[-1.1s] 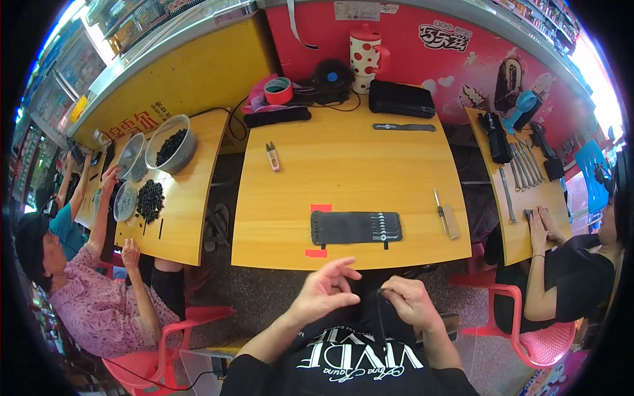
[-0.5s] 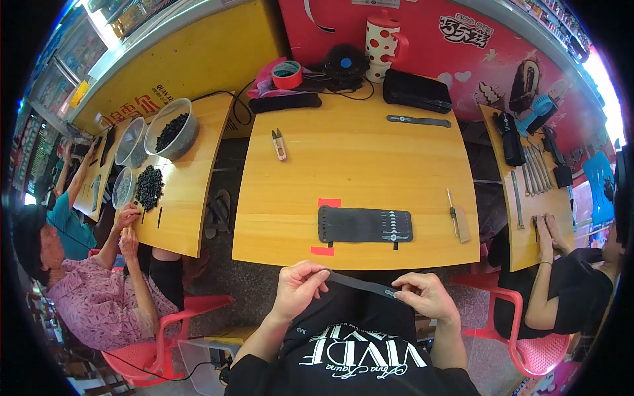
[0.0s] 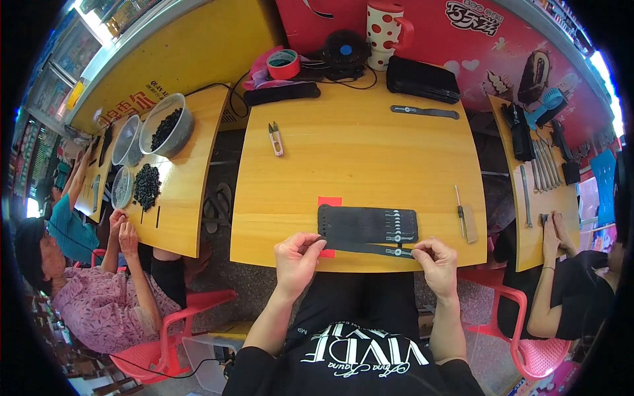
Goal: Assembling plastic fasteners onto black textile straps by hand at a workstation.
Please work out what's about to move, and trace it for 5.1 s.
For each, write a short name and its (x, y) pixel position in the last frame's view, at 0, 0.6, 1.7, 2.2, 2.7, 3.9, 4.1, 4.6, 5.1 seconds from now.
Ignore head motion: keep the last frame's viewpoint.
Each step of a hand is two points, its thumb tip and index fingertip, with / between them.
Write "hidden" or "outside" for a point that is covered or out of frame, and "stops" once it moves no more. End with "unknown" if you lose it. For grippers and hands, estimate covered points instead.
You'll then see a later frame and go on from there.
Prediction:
right hand: (415, 252)/(416, 251) (412, 244)/(417, 238) (413, 241)/(419, 237) (415, 245)/(420, 238) stops

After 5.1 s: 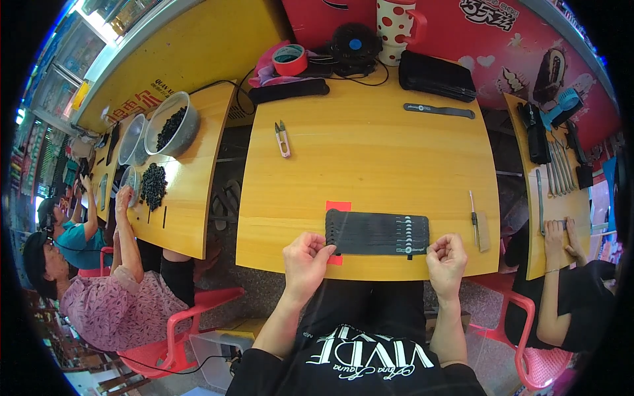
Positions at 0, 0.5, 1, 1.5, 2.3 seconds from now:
left hand: (332, 247)/(324, 244) (328, 246)/(320, 244) (329, 246)/(320, 245) (325, 244)/(318, 243) (370, 202)/(366, 181)
right hand: (430, 248)/(438, 244) (428, 247)/(434, 244) (434, 246)/(444, 241) (428, 246)/(436, 242) (432, 234)/(434, 237)

